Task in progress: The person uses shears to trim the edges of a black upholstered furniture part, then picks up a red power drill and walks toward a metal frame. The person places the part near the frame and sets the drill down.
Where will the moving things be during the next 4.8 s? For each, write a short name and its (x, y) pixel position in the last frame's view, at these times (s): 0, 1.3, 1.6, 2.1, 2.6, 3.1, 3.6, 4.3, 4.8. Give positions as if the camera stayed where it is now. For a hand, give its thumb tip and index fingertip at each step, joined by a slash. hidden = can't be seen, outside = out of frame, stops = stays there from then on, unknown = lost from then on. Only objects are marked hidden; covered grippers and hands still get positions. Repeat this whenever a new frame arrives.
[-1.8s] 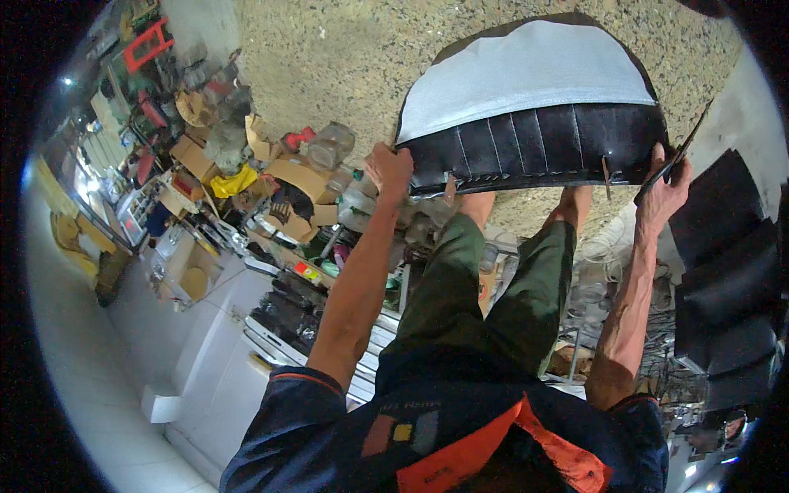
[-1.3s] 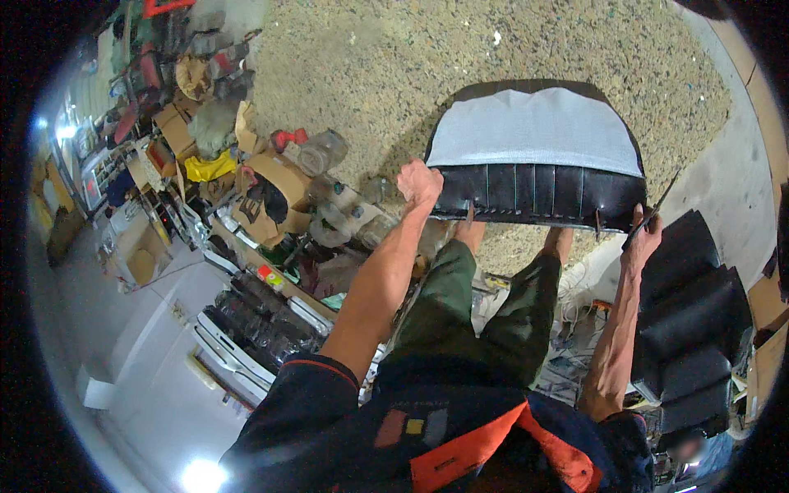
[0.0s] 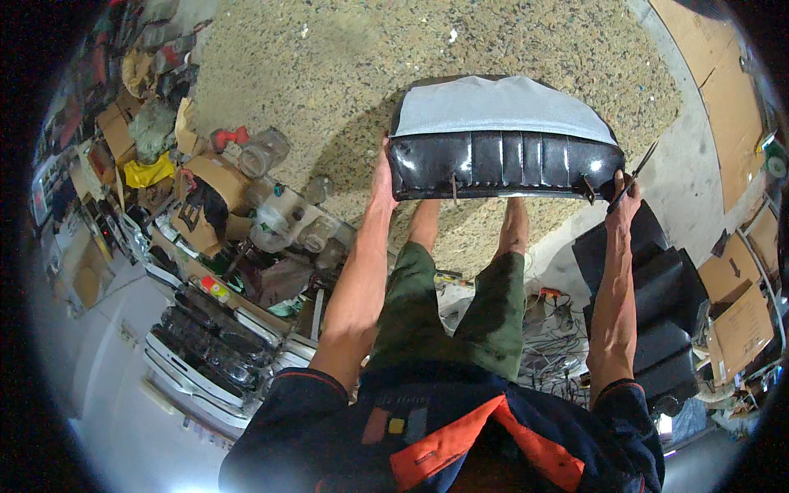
black upholstered seat part: (505, 142) (683, 193) (681, 186) (678, 186) (678, 180) (685, 178) (684, 169) (681, 163) (679, 158)
large black-handled shears: (632, 179) (652, 270) (647, 237) (664, 236) (663, 228) (668, 221) (665, 209) (681, 216) (664, 199)
left hand: (384, 138)/(409, 138) (674, 184)/(684, 177) (677, 178)/(684, 169) (676, 174)/(682, 166) (678, 166)/(683, 158) (685, 167)/(690, 159) (686, 156)/(691, 148) (683, 154)/(689, 144) (680, 146)/(687, 139)
right hand: (621, 170)/(618, 173) (652, 274)/(638, 267) (647, 237)/(629, 234) (664, 237)/(649, 235) (661, 226)/(648, 240) (664, 214)/(655, 223) (664, 205)/(655, 213) (676, 211)/(662, 222) (660, 193)/(647, 205)

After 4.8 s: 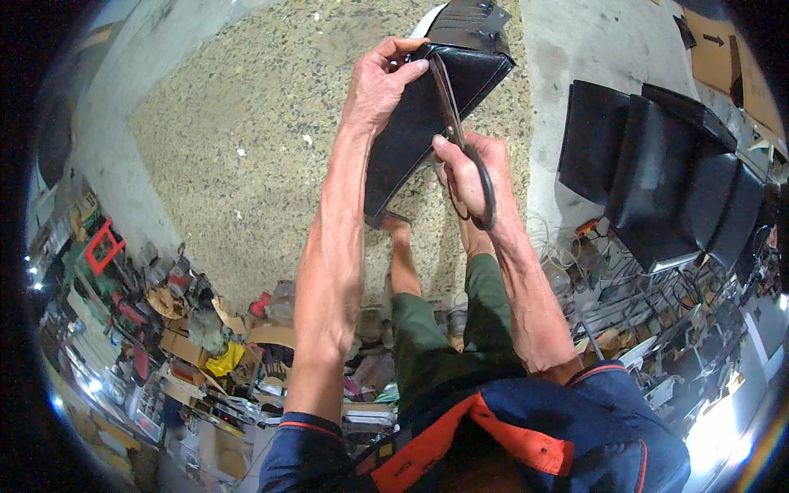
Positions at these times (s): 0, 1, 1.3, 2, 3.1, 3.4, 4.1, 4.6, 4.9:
black upholstered seat part: (440, 74) (422, 77) (401, 75) (396, 69) (374, 88) (369, 94) (364, 99) (365, 99) (357, 100)
large black-handled shears: (456, 136) (457, 153) (434, 145) (420, 130) (423, 109) (409, 109) (435, 89) (414, 60) (409, 53)
left hand: (425, 66)/(425, 48) (404, 57)/(398, 43) (376, 51)/(374, 38) (372, 36)/(364, 28) (352, 58)/(357, 42) (351, 64)/(359, 46) (349, 60)/(359, 43) (349, 62)/(360, 44) (334, 61)/(343, 47)
right hand: (437, 143)/(444, 164) (443, 158)/(430, 180) (421, 153)/(417, 171) (402, 139)/(409, 143) (405, 123)/(424, 146) (388, 120)/(401, 144) (451, 94)/(461, 90) (431, 60)/(442, 56) (421, 46)/(425, 41)

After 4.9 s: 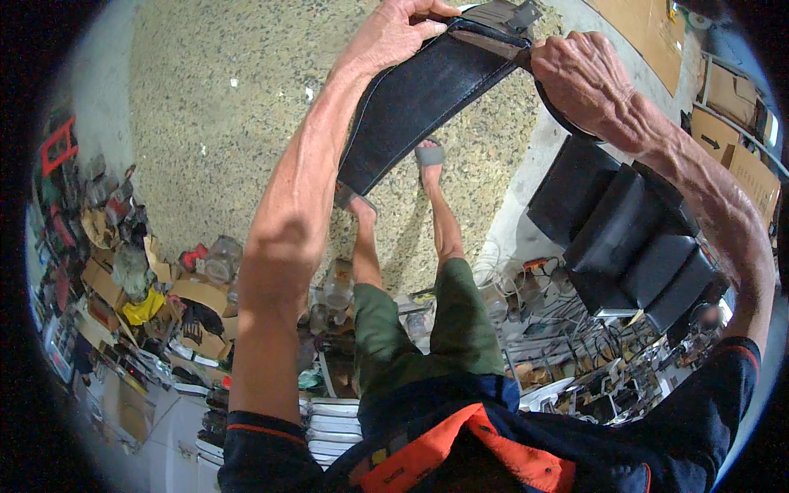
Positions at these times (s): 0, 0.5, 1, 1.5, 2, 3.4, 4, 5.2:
black upholstered seat part: (438, 71) (437, 82) (428, 84) (416, 72) (425, 80) (414, 77) (404, 79) (407, 74)
large black-handled shears: (528, 60) (545, 80) (552, 117) (493, 134) (472, 139) (433, 127) (445, 118) (476, 125)
left hand: (440, 25)/(451, 18) (443, 41)/(458, 31) (426, 41)/(432, 25) (414, 40)/(416, 23) (407, 44)/(408, 34) (395, 43)/(404, 30) (392, 42)/(402, 31) (385, 48)/(381, 41)
right hand: (542, 62)/(547, 60) (539, 92)/(559, 91) (550, 123)/(565, 123) (479, 145)/(478, 167) (454, 150)/(457, 170) (412, 134)/(429, 145) (426, 122)/(440, 136) (460, 140)/(474, 152)

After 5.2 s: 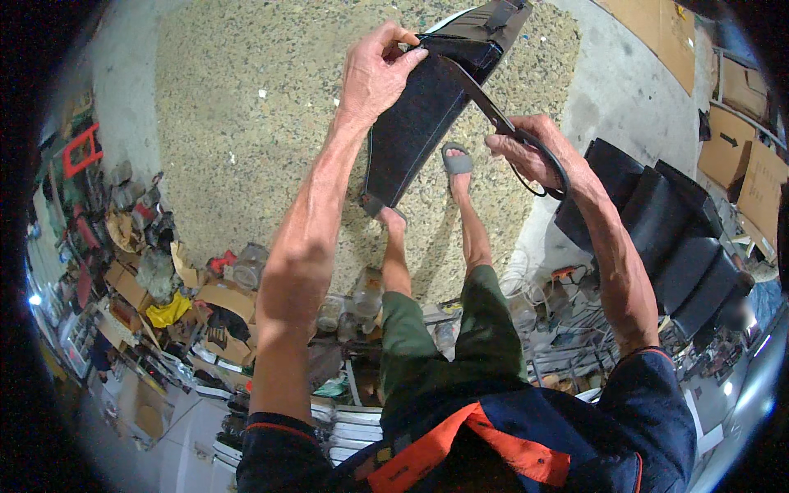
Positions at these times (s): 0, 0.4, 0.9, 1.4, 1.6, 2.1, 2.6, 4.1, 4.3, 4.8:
black upholstered seat part: (438, 80) (434, 78) (435, 85) (429, 97) (428, 96) (431, 89) (448, 85) (455, 83) (469, 88) (457, 120)
large black-handled shears: (505, 127) (491, 108) (509, 82) (499, 100) (515, 69) (494, 132) (496, 130) (567, 79) (591, 58) (545, 41)
left hand: (415, 55)/(411, 49) (409, 46)/(403, 41) (402, 63)/(397, 52) (380, 90)/(389, 76) (376, 98)/(387, 80) (392, 90)/(388, 80) (404, 80)/(403, 74) (422, 78)/(413, 73) (426, 93)/(420, 83) (366, 218)/(376, 203)
right hand: (491, 141)/(504, 153) (473, 120)/(489, 138) (474, 85)/(505, 95) (470, 104)/(492, 111) (485, 74)/(505, 87) (480, 154)/(494, 159) (490, 147)/(505, 158) (540, 82)/(549, 92) (571, 56)/(573, 68) (529, 38)/(545, 44)

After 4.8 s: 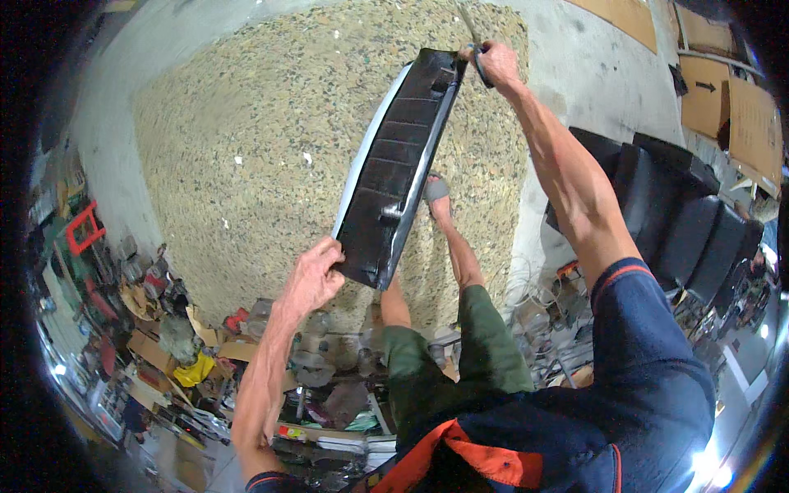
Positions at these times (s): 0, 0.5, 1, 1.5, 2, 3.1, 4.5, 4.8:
black upholstered seat part: (397, 163) (427, 212) (434, 230) (453, 228) (447, 226) (436, 233) stops
large black-handled shears: (476, 49) (490, 110) (494, 160) (520, 176) (442, 241) (442, 222) (443, 236) (441, 233)
left hand: (333, 273)/(338, 258) (394, 330)/(388, 317) (415, 337)/(413, 325) (444, 173)/(447, 157) (437, 172)/(440, 160) (431, 171)/(440, 158) (439, 172)/(441, 157) (438, 172)/(441, 156)
right hand: (458, 52)/(479, 52) (462, 112)/(473, 117) (468, 168)/(479, 162) (498, 178)/(504, 179) (432, 242)/(422, 249) (433, 209)/(424, 227) (429, 237)/(437, 249) (430, 232)/(440, 247)

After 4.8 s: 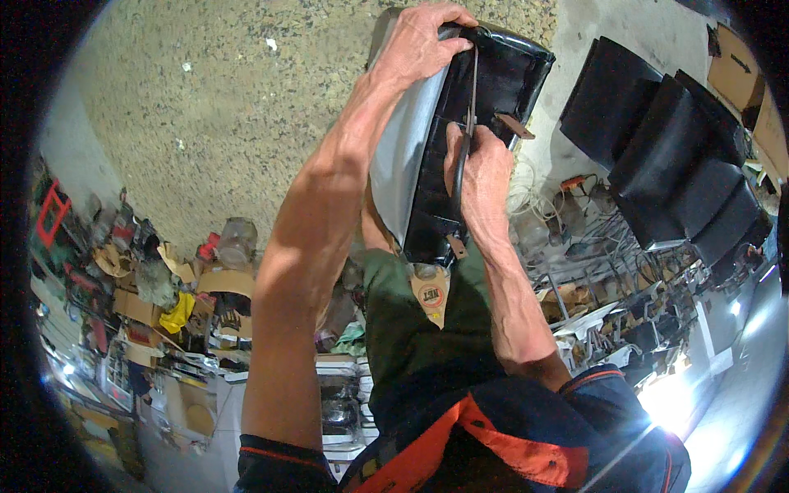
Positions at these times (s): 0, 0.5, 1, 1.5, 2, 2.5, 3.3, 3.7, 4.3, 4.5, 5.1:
black upholstered seat part: (454, 136) (453, 134) (455, 132) (464, 130) (468, 126) (471, 121) (473, 121) (474, 124) (473, 121) (472, 121) (467, 114)
large black-handled shears: (469, 131) (481, 115) (470, 153) (465, 125) (465, 130) (468, 132) (468, 142) (473, 142) (467, 143) (467, 140) (470, 117)
left hand: (466, 44)/(474, 23) (468, 42)/(473, 22) (461, 44)/(471, 21) (462, 41)/(474, 26) (465, 46)/(482, 25) (464, 49)/(481, 31) (471, 47)/(488, 32) (473, 46)/(489, 31) (469, 45)/(486, 30) (469, 47)/(479, 28) (463, 44)/(476, 26)
right hand: (453, 128)/(465, 150) (463, 109)/(475, 128) (445, 154)/(445, 163) (443, 126)/(442, 132) (445, 130)/(445, 139) (447, 133)/(444, 134) (448, 149)/(448, 146) (452, 148)/(452, 144) (450, 151)/(450, 150) (448, 148)/(448, 147) (451, 123)/(452, 126)

